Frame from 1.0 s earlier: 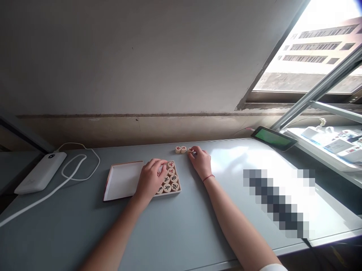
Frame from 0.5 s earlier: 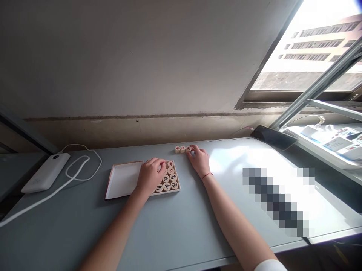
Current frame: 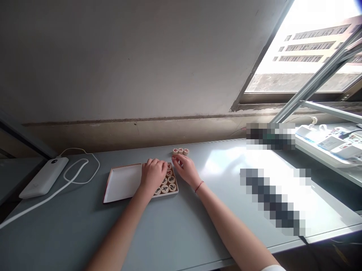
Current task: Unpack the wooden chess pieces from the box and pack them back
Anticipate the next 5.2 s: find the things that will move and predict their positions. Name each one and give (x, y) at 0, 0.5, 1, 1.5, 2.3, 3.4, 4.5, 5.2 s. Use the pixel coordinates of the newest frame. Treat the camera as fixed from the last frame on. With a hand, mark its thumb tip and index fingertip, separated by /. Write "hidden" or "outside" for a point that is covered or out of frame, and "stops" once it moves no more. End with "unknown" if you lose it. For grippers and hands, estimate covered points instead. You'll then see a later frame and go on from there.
round wooden chess piece, red character: hidden hidden (166, 161) (192, 153) hidden hidden hidden hidden
round wooden chess piece, red character: hidden hidden (163, 161) (159, 158) (192, 152) stops
round wooden chess piece, red character: hidden hidden hidden hidden hidden hidden (154, 169) (177, 158)
left hand: (165, 164)/(165, 168) (170, 166)/(172, 164) (163, 160)/(163, 158) (162, 162)/(160, 156) (162, 165)/(166, 161) (149, 175)/(150, 174) (156, 173)/(154, 166) (147, 172)/(152, 171)
right hand: (174, 159)/(171, 160) (173, 160)/(170, 166) (170, 164)/(167, 160) (190, 152)/(190, 152) (193, 154)/(192, 152) (169, 164)/(173, 174) (170, 163)/(169, 158) (179, 160)/(178, 158)

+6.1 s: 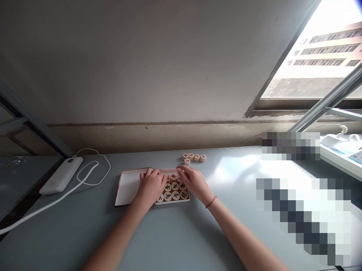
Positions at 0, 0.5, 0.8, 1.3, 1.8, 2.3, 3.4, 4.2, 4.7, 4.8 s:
round wooden chess piece, red character: hidden hidden (173, 175) (194, 164) (192, 165) hidden hidden hidden hidden hidden
round wooden chess piece, red character: hidden hidden (168, 174) (162, 169) (175, 175) (193, 163) stops
round wooden chess piece, red character: hidden hidden hidden hidden hidden hidden hidden (169, 169) (193, 164) (199, 162)
left hand: (165, 176)/(165, 180) (166, 179)/(167, 181) (169, 175)/(170, 173) (165, 172)/(163, 166) (172, 181)/(175, 174) (171, 180)/(175, 177) (174, 176)/(173, 179) (172, 172)/(170, 166) (175, 176)/(174, 168) (169, 174)/(170, 167)
right hand: (179, 170)/(175, 171) (175, 174)/(173, 180) (174, 179)/(171, 171) (195, 167)/(193, 167) (179, 175)/(178, 172) (195, 168)/(193, 164) (183, 172)/(180, 176) (200, 165)/(199, 164) (192, 168)/(190, 166) (200, 165)/(198, 163)

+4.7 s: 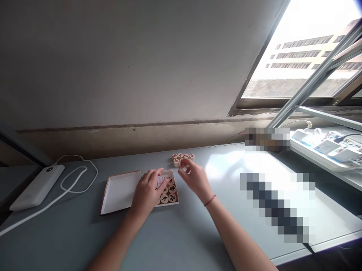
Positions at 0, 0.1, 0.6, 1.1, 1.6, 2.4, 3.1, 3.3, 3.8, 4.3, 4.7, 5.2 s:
round wooden chess piece, red character: (182, 165) (188, 163) stops
round wooden chess piece, red character: hidden hidden hidden hidden hidden hidden (169, 175) (194, 165) (194, 164) (193, 164) hidden hidden
round wooden chess piece, red character: (170, 181) (170, 181) (170, 181) (170, 181) (170, 181) (168, 178) (165, 175) (166, 177) (171, 180) (165, 177) (195, 162) (194, 162)
left hand: (164, 178)/(163, 170) (158, 177)/(159, 169) (144, 178)/(150, 174) (143, 178)/(149, 176) (144, 178)/(150, 175) (169, 180)/(168, 184) (163, 180)/(165, 178) (165, 182)/(168, 179) (169, 184)/(173, 180) (166, 178)/(163, 175) (148, 178)/(150, 176) (143, 181)/(147, 180)
right hand: (181, 169)/(179, 167) (189, 165)/(187, 163) (191, 166)/(189, 161) (190, 165)/(188, 161) (189, 164)/(187, 161) (175, 177)/(170, 182) (174, 173)/(174, 176) (194, 164)/(195, 171) (197, 163)/(199, 169) (168, 183)/(162, 175) (195, 161)/(197, 161) (195, 164)/(193, 161)

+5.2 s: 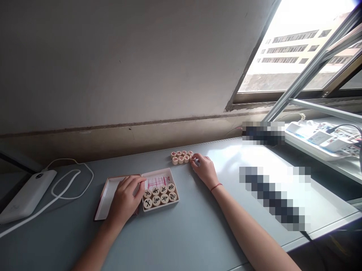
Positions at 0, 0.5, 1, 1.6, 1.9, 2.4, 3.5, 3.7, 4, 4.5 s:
round wooden chess piece, black character: hidden hidden hidden hidden hidden (161, 186) (177, 168) stops
round wooden chess piece, black character: (148, 193) (148, 193) (148, 193) (147, 195) (146, 196) (156, 187) (180, 166) (181, 167) (178, 165) (178, 165)
left hand: (142, 183)/(145, 181) (144, 183)/(148, 183) (143, 184)/(147, 184) (147, 191)/(149, 193) (147, 196)/(148, 197) (157, 187)/(156, 184) (155, 191)/(159, 185) (153, 189)/(157, 185) (152, 189)/(156, 185) (152, 191)/(154, 195)
right hand: (193, 161)/(192, 159) (193, 161)/(191, 159) (192, 161)/(192, 156) (170, 182)/(172, 191) (169, 181)/(171, 190) (165, 188)/(161, 183) (180, 169)/(176, 164) (180, 171)/(178, 164) (180, 169)/(178, 165) (169, 182)/(169, 186)

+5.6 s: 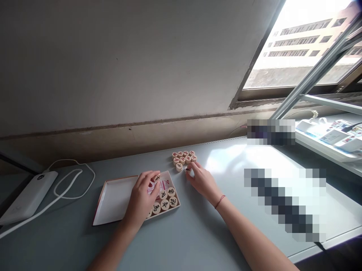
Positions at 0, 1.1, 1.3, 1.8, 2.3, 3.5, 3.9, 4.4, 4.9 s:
round wooden chess piece, black character: (157, 178) (185, 167) stops
round wooden chess piece, black character: hidden hidden hidden hidden (168, 185) hidden hidden hidden (190, 169)
round wooden chess piece, black character: (163, 194) hidden hidden hidden (164, 184) (191, 166) stops
left hand: (157, 182)/(160, 175) (160, 188)/(164, 185) (160, 187)/(163, 187) (161, 191)/(161, 197) (166, 185)/(166, 186) (152, 182)/(149, 175) (139, 189)/(142, 181) (143, 182)/(142, 176) (168, 189)/(168, 190)
right hand: (188, 172)/(187, 169) (189, 171)/(187, 168) (189, 171)/(185, 167) (176, 184)/(170, 184) (168, 192)/(164, 185) (192, 170)/(190, 166) (195, 171)/(192, 168) (192, 168)/(191, 165) (169, 182)/(170, 191)

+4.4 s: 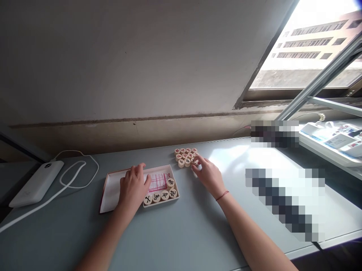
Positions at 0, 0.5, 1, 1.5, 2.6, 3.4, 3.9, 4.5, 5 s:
round wooden chess piece, black character: hidden hidden (174, 176) (202, 161) hidden (199, 164) stops
round wooden chess piece, black character: (170, 182) (169, 179) (168, 177) (162, 174) (172, 163) (201, 161) stops
round wooden chess piece, black character: (148, 199) (148, 199) (148, 199) (148, 199) (148, 199) (148, 199) (148, 199) (147, 199) (153, 179)
left hand: (147, 175)/(146, 169) (171, 183)/(170, 184) (170, 179)/(171, 177) (165, 176)/(164, 170) (152, 174)/(155, 175) (143, 181)/(148, 178) (143, 179)/(149, 182) (150, 194)/(149, 202) (155, 179)/(154, 180)
right hand: (195, 165)/(194, 161) (172, 176)/(172, 185) (174, 178)/(170, 178) (202, 160)/(203, 162) (181, 167)/(174, 164) (202, 162)/(205, 161) (199, 163)/(198, 158) (175, 175)/(170, 175) (167, 181)/(163, 175)

